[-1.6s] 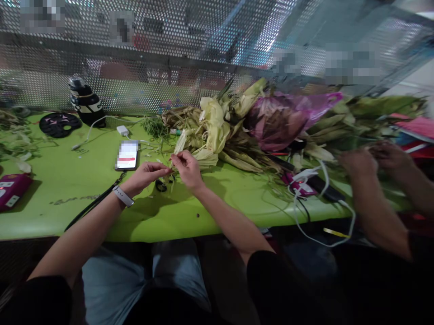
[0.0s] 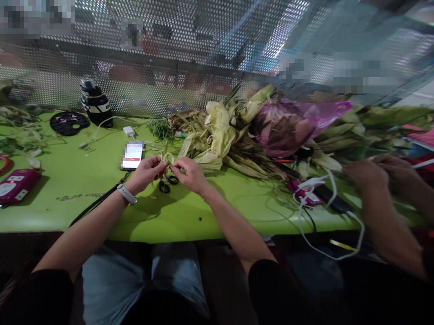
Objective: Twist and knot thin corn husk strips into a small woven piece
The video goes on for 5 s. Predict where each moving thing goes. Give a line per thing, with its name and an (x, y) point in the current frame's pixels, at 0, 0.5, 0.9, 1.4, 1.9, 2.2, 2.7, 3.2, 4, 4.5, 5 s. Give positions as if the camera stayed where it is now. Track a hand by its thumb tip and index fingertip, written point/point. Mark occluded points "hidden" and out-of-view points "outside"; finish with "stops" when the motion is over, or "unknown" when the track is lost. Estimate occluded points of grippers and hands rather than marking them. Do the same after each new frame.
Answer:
left hand: (171, 163)/(163, 168) (170, 163)/(165, 166) (168, 160)/(166, 160) (170, 164)/(169, 165) (170, 165)/(170, 166) (171, 169)/(172, 170) (172, 171)/(169, 175) (171, 165)/(168, 165) (163, 156)/(167, 160) (170, 165)/(168, 164) (169, 166)/(168, 167)
right hand: (171, 168)/(174, 173) (177, 163)/(178, 165) (161, 176)/(163, 175) (159, 180)/(162, 182) (172, 166)/(170, 169) (174, 165)/(171, 161) (174, 162)/(176, 167) (167, 172)/(169, 170) (174, 164)/(174, 159) (164, 174)/(167, 178) (166, 174)/(171, 179)

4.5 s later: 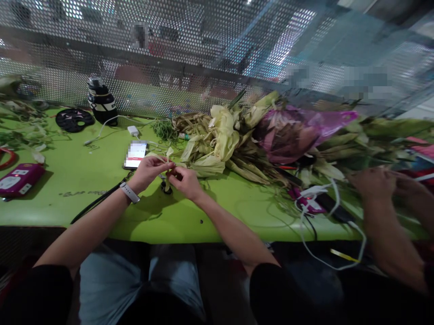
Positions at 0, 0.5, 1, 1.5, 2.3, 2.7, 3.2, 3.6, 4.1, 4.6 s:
small woven corn husk strip piece: (169, 163) (167, 165) (175, 169) (175, 175) (174, 172) (175, 169) (171, 161) (163, 159) (170, 168) (167, 161)
left hand: (174, 166)/(172, 165) (173, 166)/(172, 167) (174, 169)/(172, 174) (177, 182)/(174, 185) (173, 164)/(176, 173) (179, 173)/(174, 177) (169, 158)/(169, 162) (165, 153)/(164, 154) (171, 166)/(168, 173) (168, 159)/(166, 159)
right hand: (168, 175)/(170, 178) (170, 175)/(174, 179) (177, 168)/(177, 170) (173, 170)/(172, 164) (181, 158)/(180, 168) (177, 166)/(183, 171) (186, 157)/(188, 160) (161, 177)/(164, 173) (177, 165)/(176, 173) (177, 167)/(177, 172)

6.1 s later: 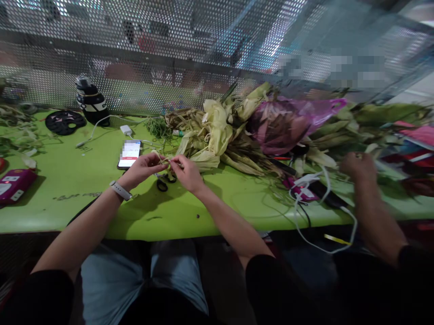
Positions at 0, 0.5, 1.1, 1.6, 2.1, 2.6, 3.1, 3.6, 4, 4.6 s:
small woven corn husk strip piece: (166, 162) (162, 158) (166, 163) (169, 166) (163, 160) (167, 170) (168, 169) (166, 166) (169, 171) (166, 167)
right hand: (170, 162)/(170, 164) (166, 163)/(173, 151) (172, 161)/(169, 163) (171, 159)/(171, 157) (169, 166)/(173, 166) (165, 172)/(167, 171) (167, 165)/(170, 165) (185, 149)/(177, 157) (186, 154)/(185, 152) (176, 159)/(179, 151)

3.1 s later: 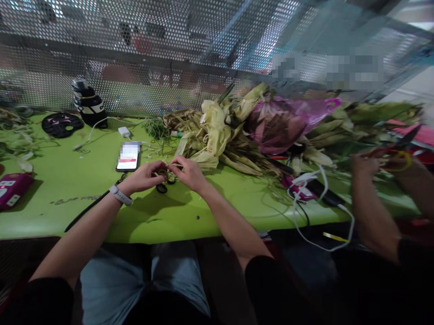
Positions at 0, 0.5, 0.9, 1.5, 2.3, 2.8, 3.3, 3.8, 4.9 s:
left hand: (168, 178)/(170, 173) (166, 171)/(162, 169) (165, 181)/(163, 179) (169, 174)/(165, 173) (166, 180)/(164, 179) (168, 185)/(164, 184) (167, 180)/(167, 179) (167, 180)/(167, 179) (163, 176)/(170, 173)
right hand: (167, 166)/(169, 167) (184, 150)/(176, 159) (185, 156)/(184, 153) (175, 161)/(178, 152) (166, 175)/(166, 159) (167, 181)/(159, 164) (167, 174)/(161, 165) (166, 178)/(158, 167) (170, 178)/(161, 168)

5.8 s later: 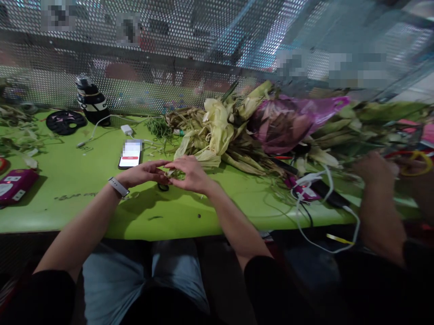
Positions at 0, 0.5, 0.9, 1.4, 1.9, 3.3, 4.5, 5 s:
small woven corn husk strip piece: (167, 174) (168, 174) (169, 175) (169, 176) (166, 176) (171, 173) (164, 161) (164, 159)
left hand: (165, 180)/(176, 166) (165, 179)/(175, 164) (166, 179)/(173, 159) (165, 181)/(174, 169) (159, 184)/(168, 176) (174, 179)/(168, 180) (169, 164)/(167, 165) (164, 158)/(161, 162)
right hand: (169, 180)/(164, 168) (169, 180)/(163, 170) (169, 181)/(168, 175) (170, 180)/(173, 175) (170, 179)/(172, 173) (174, 160)/(170, 171) (172, 163)/(177, 173) (179, 156)/(182, 162)

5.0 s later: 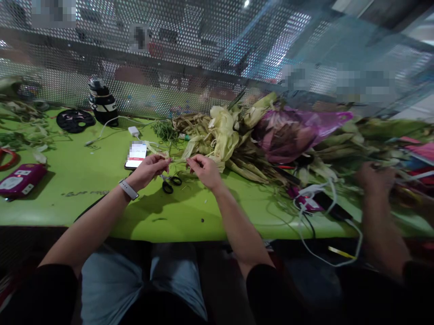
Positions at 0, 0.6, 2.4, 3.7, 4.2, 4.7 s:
small woven corn husk strip piece: (171, 162) (170, 163) (169, 180) (180, 176) (172, 162) (169, 168)
left hand: (172, 161)/(168, 164) (173, 162)/(173, 161) (177, 185)/(179, 183) (184, 174)/(179, 183) (173, 160)/(178, 163) (175, 161)/(175, 163)
right hand: (186, 160)/(188, 165) (164, 176)/(166, 178) (169, 182)/(164, 176) (181, 167)/(185, 172) (183, 164)/(186, 171) (164, 181)/(166, 183)

